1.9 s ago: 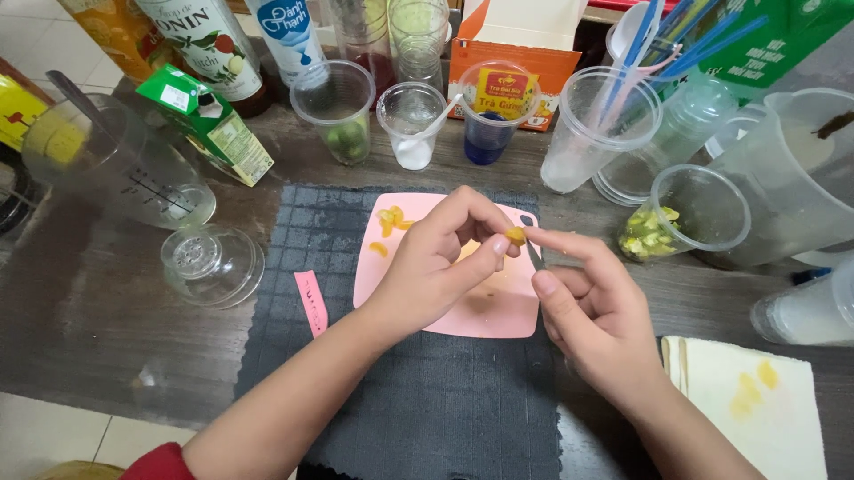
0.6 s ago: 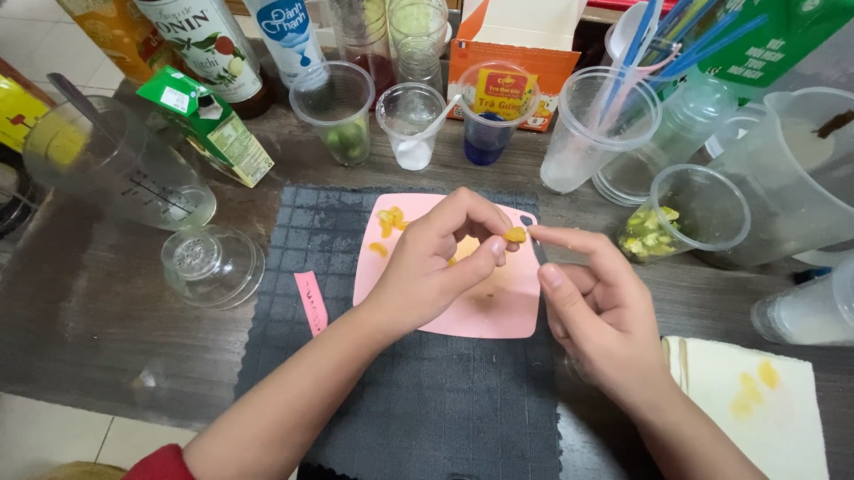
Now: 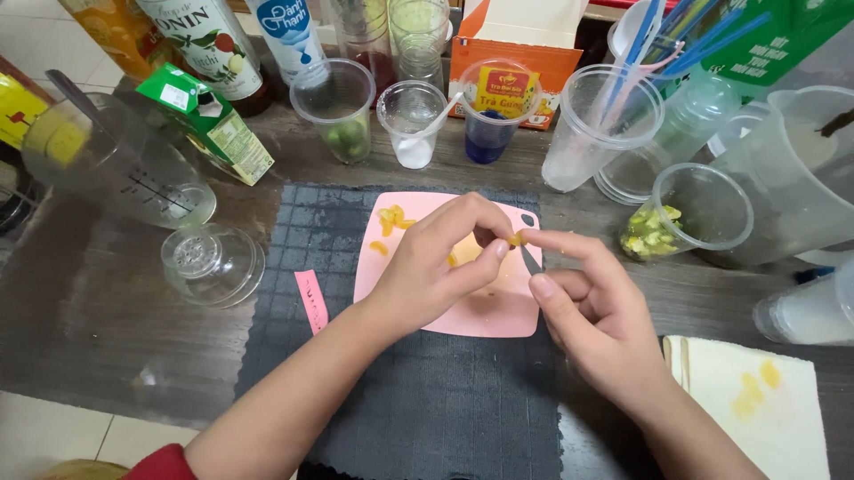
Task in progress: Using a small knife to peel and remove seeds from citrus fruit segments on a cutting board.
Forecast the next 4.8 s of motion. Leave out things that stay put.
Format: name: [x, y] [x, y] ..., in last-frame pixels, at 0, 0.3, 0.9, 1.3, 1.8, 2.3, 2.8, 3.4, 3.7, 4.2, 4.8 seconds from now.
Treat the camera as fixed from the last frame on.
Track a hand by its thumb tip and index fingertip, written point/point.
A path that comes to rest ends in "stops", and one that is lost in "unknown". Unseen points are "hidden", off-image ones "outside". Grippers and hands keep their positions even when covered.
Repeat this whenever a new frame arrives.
small paring knife: [531, 263] [532, 261] [524, 271] [523, 272] [523, 273] [523, 276] [527, 272] [525, 273] [524, 272] [521, 278] [540, 267]
left hand: [501, 246]/[504, 248] [502, 248]/[505, 249] [498, 229]/[513, 237] [505, 240]/[518, 249] [502, 242]/[513, 256] [503, 244]/[512, 253] [508, 246]/[514, 256] stops
right hand: [538, 281]/[524, 237] [538, 281]/[524, 243] [529, 291]/[522, 231] [529, 291]/[520, 241] [528, 292]/[515, 250] [529, 296]/[520, 245] [533, 292]/[521, 252] [532, 295]/[525, 243] [532, 294]/[521, 251] [529, 297]/[523, 235] [545, 286]/[537, 233]

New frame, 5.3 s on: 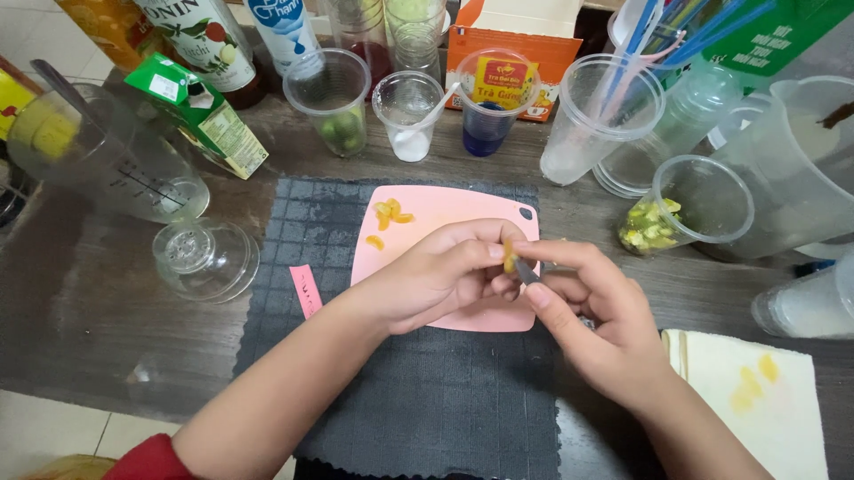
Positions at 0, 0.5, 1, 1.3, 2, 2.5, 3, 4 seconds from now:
small paring knife: [526, 272] [528, 248] [530, 243] [531, 244] [516, 262] [510, 280] [517, 277] [518, 281]
orange citrus segment: [508, 256] [397, 201] [387, 216] stops
orange citrus segment: hidden [425, 256] [425, 256] [434, 255] [465, 251] [491, 254] [494, 257] [496, 267]
left hand: [507, 254]/[520, 266] [391, 198]/[383, 210] [402, 219]/[407, 211] [424, 258]/[424, 261] [462, 245]/[460, 251] [490, 245]/[491, 253] [494, 250]/[496, 257] [497, 260]/[501, 264]
right hand: [533, 292]/[520, 250] [540, 265]/[537, 219] [544, 260]/[541, 215] [544, 263]/[539, 217] [530, 280]/[524, 224] [519, 300]/[501, 249] [527, 297]/[503, 252] [530, 300]/[505, 256]

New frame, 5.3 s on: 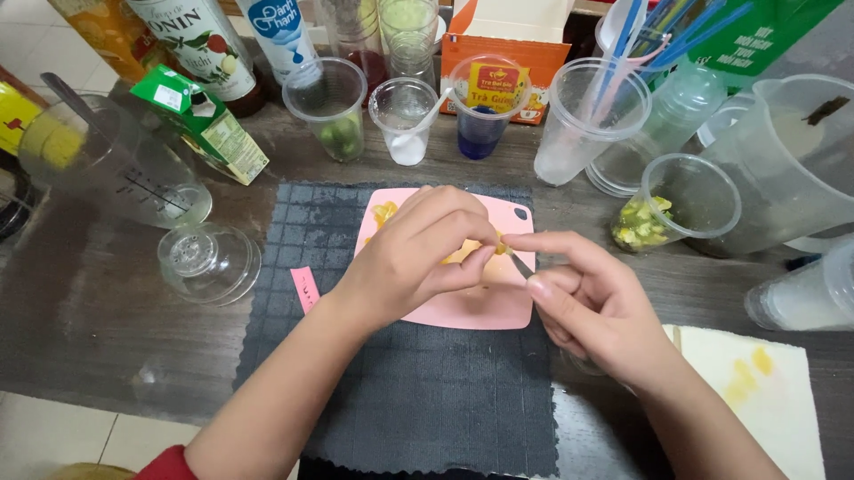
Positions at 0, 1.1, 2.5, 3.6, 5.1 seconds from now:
small paring knife: [522, 267] [526, 244] [521, 278] [530, 256] [526, 255]
orange citrus segment: [500, 245] [493, 242] [497, 246] [477, 216] [482, 210]
left hand: [488, 242]/[486, 246] [487, 240]/[486, 236] [497, 239]/[501, 251] [473, 215]/[479, 222] [473, 205]/[491, 204]
right hand: [535, 285]/[506, 245] [535, 259]/[514, 229] [534, 295]/[511, 257] [543, 277]/[532, 225] [540, 267]/[534, 204]

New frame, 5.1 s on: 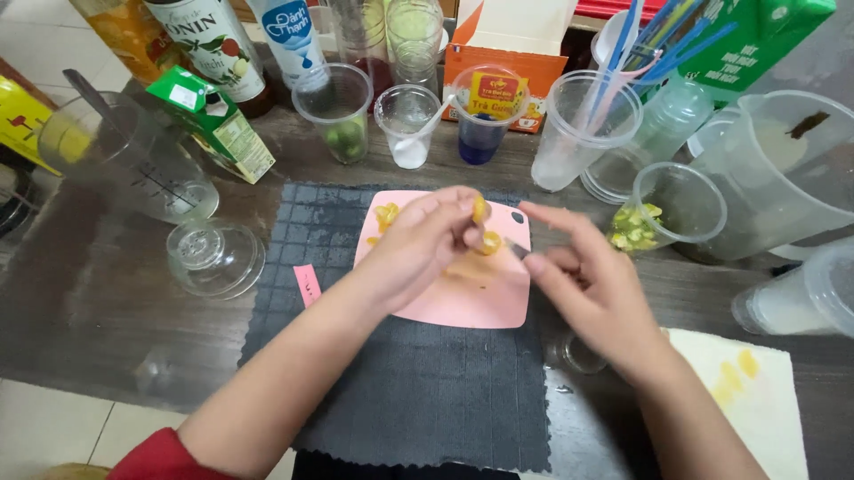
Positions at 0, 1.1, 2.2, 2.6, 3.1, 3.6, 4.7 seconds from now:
small paring knife: [520, 252] [510, 258] [519, 250] [525, 255] [519, 262] [523, 262] [520, 271]
orange citrus segment: [479, 209] [492, 231] [497, 237] [503, 244] stops
left hand: [471, 204]/[488, 203] [486, 222]/[497, 236] [493, 232]/[497, 244] [499, 236]/[499, 250] [500, 238]/[512, 247] [502, 238]/[511, 246] [496, 240]/[496, 252]
right hand: [534, 264]/[529, 204] [516, 278]/[504, 230] [526, 269]/[522, 223] [542, 260]/[511, 218] [534, 268]/[503, 225] [543, 267]/[510, 231] [539, 286]/[512, 239]

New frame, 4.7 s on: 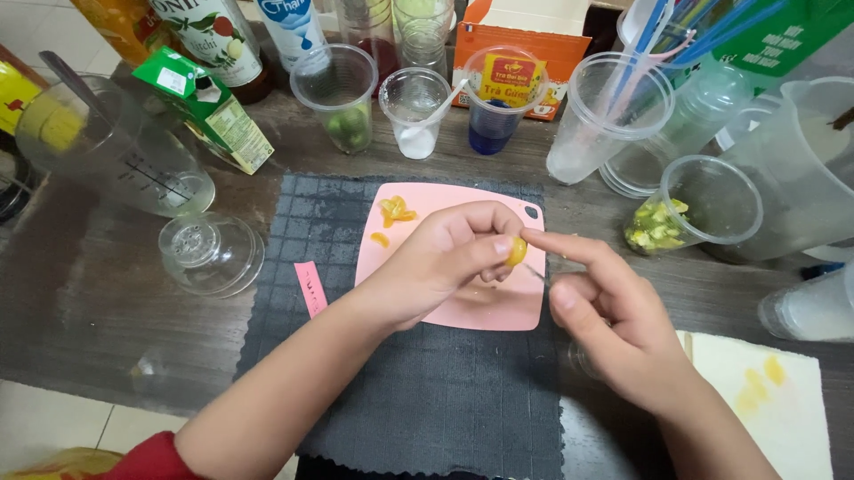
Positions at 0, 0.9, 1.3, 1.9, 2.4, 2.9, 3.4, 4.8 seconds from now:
small paring knife: [538, 275] [540, 294] [540, 296] [544, 286] [545, 268] [534, 266] [544, 258] [546, 257]
orange citrus segment: [516, 251] [521, 271] [518, 287] [520, 297] [521, 249] [518, 243] [515, 237] [523, 236]
left hand: [513, 242]/[512, 254] [519, 264]/[521, 268] [518, 279]/[520, 282] [522, 290]/[519, 293] [505, 254]/[499, 256] [507, 243]/[500, 247] [502, 241]/[498, 242] [512, 236]/[505, 239]
right hand: [558, 291]/[529, 239] [559, 300]/[531, 256] [562, 301]/[525, 269] [566, 292]/[530, 278] [555, 288]/[536, 239] stops

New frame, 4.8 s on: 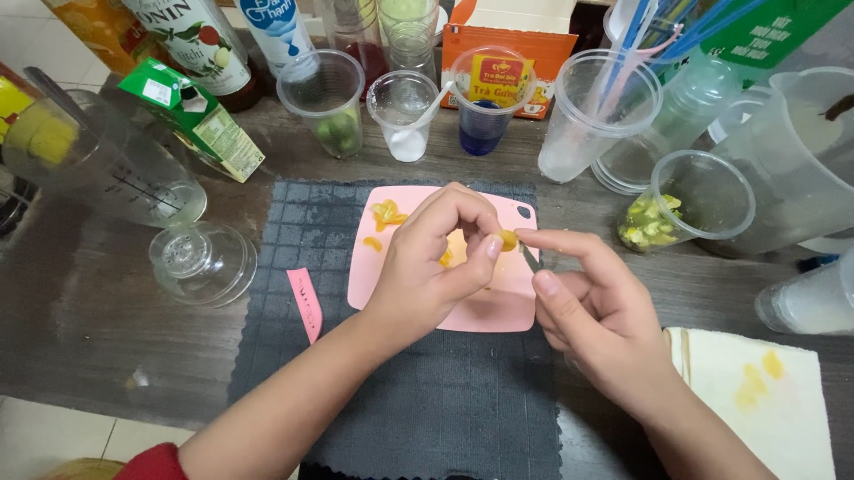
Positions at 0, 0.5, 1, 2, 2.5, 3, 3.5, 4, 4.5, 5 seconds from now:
small paring knife: [532, 260] [532, 256] [525, 260] [520, 280] [521, 277] [524, 278] [522, 295] [532, 258] [518, 290] [520, 337]
orange citrus segment: [507, 240] [502, 233] [496, 231] [500, 251] [502, 252] [503, 257] [501, 254] [481, 224] [386, 203] [442, 216]
left hand: [496, 240]/[489, 243] [492, 233]/[485, 237] [486, 226]/[481, 233] [497, 240]/[498, 252] [501, 245]/[502, 255] [502, 249]/[506, 260] [497, 246]/[500, 259] [475, 218]/[476, 222] [385, 205]/[380, 211] [425, 215]/[435, 221]
right hand: [542, 282]/[518, 241] [543, 277]/[517, 240] [536, 277]/[509, 247] [540, 297]/[513, 253] [538, 296]/[513, 260] [541, 294]/[518, 264] [540, 306]/[508, 283] [542, 266]/[509, 251] [550, 299]/[515, 275] [546, 337]/[512, 312]

